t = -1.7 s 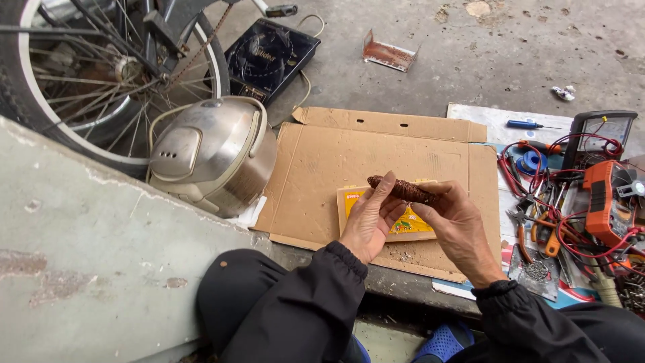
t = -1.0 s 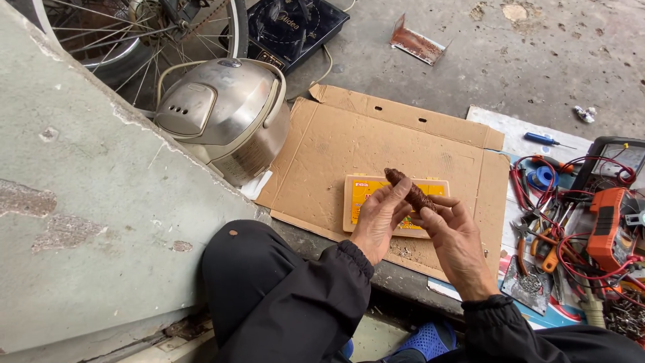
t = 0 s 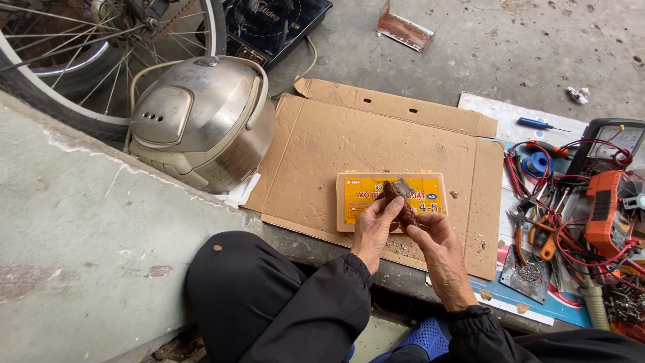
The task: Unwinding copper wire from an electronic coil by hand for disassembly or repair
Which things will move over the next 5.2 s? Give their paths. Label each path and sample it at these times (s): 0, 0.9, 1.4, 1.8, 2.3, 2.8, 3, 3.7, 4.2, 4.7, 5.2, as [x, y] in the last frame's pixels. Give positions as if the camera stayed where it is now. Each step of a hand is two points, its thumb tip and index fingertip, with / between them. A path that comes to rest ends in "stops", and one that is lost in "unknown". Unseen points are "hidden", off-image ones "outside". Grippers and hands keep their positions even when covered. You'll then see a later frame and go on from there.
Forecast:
elongated bundle of wound copper wire: [400, 207] [406, 218] [393, 205] [379, 198] [374, 190] [350, 189] [348, 198] [364, 237] [386, 208] [403, 204] [403, 220]
ring-shaped toroidal coil: [402, 190] [395, 200] [399, 200] [395, 201] [393, 201] [392, 206] [394, 203] [401, 204] [406, 208] stops
left hand: [399, 203]/[402, 201] [393, 197]/[387, 195] [393, 195]/[388, 192] [383, 180]/[365, 190] [384, 184]/[367, 187] [355, 190]/[345, 179] [354, 193]/[344, 187] [365, 226]/[364, 226] [381, 200]/[373, 198] [409, 206]/[396, 191] [414, 214]/[403, 210]
right hand: [413, 232]/[417, 220] [413, 218]/[410, 225] [415, 210]/[420, 203] [411, 205]/[414, 205] [419, 206]/[409, 200] [379, 217]/[386, 189] [386, 212]/[380, 197] [389, 211]/[386, 193] [405, 226]/[410, 184] [436, 202]/[422, 208] [412, 240]/[418, 228]

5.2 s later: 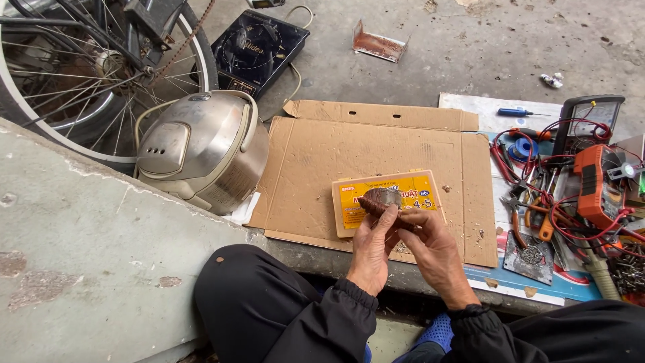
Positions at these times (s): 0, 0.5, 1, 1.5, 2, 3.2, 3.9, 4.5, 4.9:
elongated bundle of wound copper wire: [387, 214] [390, 226] [403, 227] [399, 218] [382, 209] [329, 213] [343, 217] [328, 202] [326, 199]
ring-shaped toroidal coil: [383, 200] [383, 200] [387, 199] [387, 204] [386, 210] [407, 198] [408, 197] [397, 195] [401, 195]
left hand: [394, 206]/[387, 205] [394, 235]/[402, 232] [372, 214]/[370, 182] [387, 222]/[373, 198] [376, 200]/[374, 213] [322, 202]/[319, 203] [335, 205]/[336, 201] [315, 189]/[321, 189] [317, 185]/[317, 189]
right hand: [398, 231]/[402, 219] [407, 239]/[395, 238] [412, 236]/[413, 231] [401, 222]/[404, 217] [401, 215]/[400, 208] [419, 216]/[397, 184] [414, 216]/[411, 176] [410, 211]/[400, 183] [409, 210]/[407, 183]

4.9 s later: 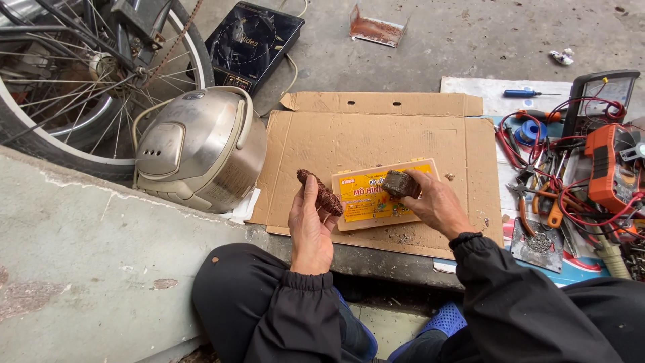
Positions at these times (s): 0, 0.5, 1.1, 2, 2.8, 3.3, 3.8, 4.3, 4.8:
elongated bundle of wound copper wire: [321, 193] [330, 187] [378, 155] [372, 154] [357, 134] [360, 132] [355, 132] [351, 137] [356, 137]
ring-shaped toroidal coil: [399, 185] [406, 187] [406, 190] [406, 196] [406, 196] [402, 187] stops
left hand: [310, 180]/[312, 183] [333, 174]/[324, 170] [393, 155]/[374, 131] [393, 135]/[365, 133] [363, 110]/[349, 123] [362, 108]/[351, 121] [358, 107]/[345, 121] [356, 119]/[339, 131] [360, 120]/[341, 130]
right hand: [409, 200]/[405, 171] [402, 202]/[415, 182] [388, 170]/[386, 176] [407, 177]/[417, 176] [390, 185]/[396, 151] [411, 182]/[398, 184] [411, 166]/[412, 171] [416, 156]/[417, 163] [417, 160]/[411, 158]

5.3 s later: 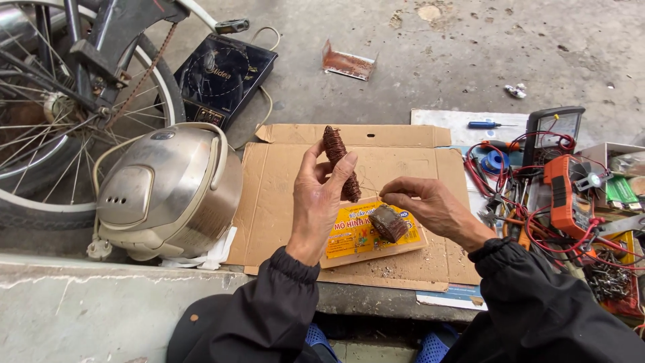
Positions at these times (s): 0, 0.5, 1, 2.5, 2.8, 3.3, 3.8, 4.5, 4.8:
elongated bundle of wound copper wire: [342, 164] [352, 163] [332, 173] [363, 162] [369, 169] [336, 188] [293, 222] [327, 219] [328, 219]
left hand: [355, 155]/[331, 139] [363, 156]/[342, 133] [346, 163]/[314, 159] [334, 153]/[326, 154] [400, 194]/[385, 147] [361, 191]/[347, 160] [302, 209]/[295, 194] [335, 211]/[328, 197] [339, 211]/[330, 198]
right hand: [389, 197]/[380, 192] [374, 205]/[364, 195] [374, 198]/[366, 196] [391, 154]/[376, 146] [388, 160]/[367, 162] [438, 182]/[429, 168] [391, 214]/[403, 199] [405, 205]/[406, 203] [404, 209]/[400, 206]

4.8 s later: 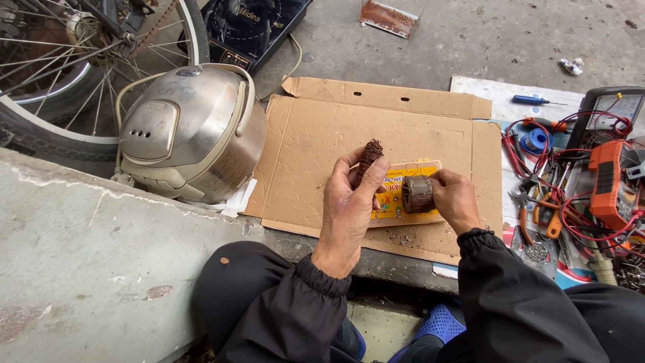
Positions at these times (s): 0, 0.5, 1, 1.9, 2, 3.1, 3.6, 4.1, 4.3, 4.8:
elongated bundle of wound copper wire: [370, 171] [373, 145] [438, 113] [428, 74] [420, 70] [446, 67] [343, 101] [403, 113] [419, 127] [306, 124]
ring-shaped toroidal coil: [418, 195] [418, 194] [423, 197] [412, 188] [414, 186] [407, 186] [389, 182] [387, 184] [394, 183] [437, 182]
left hand: [385, 161]/[372, 153] [396, 137]/[377, 127] [471, 111]/[449, 95] [457, 67]/[435, 61] [449, 60]/[426, 56] [471, 78]/[465, 60] [367, 75]/[363, 74] [428, 114]/[420, 110] [438, 132]/[432, 128] [331, 103]/[328, 103]
right hand: [431, 183]/[426, 179] [437, 181]/[435, 181] [429, 171]/[429, 170] [427, 188]/[428, 190] [436, 187]/[435, 188] [434, 170]/[436, 168] [415, 168]/[415, 167] [397, 184]/[399, 179] [409, 182]/[413, 179] [444, 185]/[453, 185]

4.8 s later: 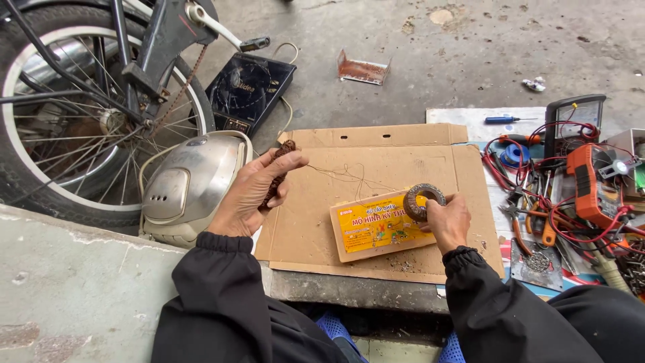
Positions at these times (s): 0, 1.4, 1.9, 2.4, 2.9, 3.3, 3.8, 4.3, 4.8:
elongated bundle of wound copper wire: [276, 175] [305, 156] [287, 160] [314, 163] [344, 157] [354, 155] [355, 152] [343, 147] [349, 147]
ring-shaped toroidal coil: [424, 203] [407, 221] [411, 222] [409, 219] stops
left hand: [294, 155]/[294, 154] [307, 127]/[316, 134] [290, 132]/[295, 139] [322, 135]/[325, 146] [353, 129]/[362, 134] [363, 126]/[371, 131] [362, 123]/[369, 128] [349, 117]/[356, 123] [354, 117]/[360, 123]
right hand: [430, 205]/[440, 204] [377, 165]/[367, 165] [399, 206]/[397, 209] [420, 215]/[418, 220] [413, 207]/[410, 206] [409, 189]/[408, 188] [405, 187]/[399, 183] [426, 191]/[417, 173] [386, 189]/[390, 172]

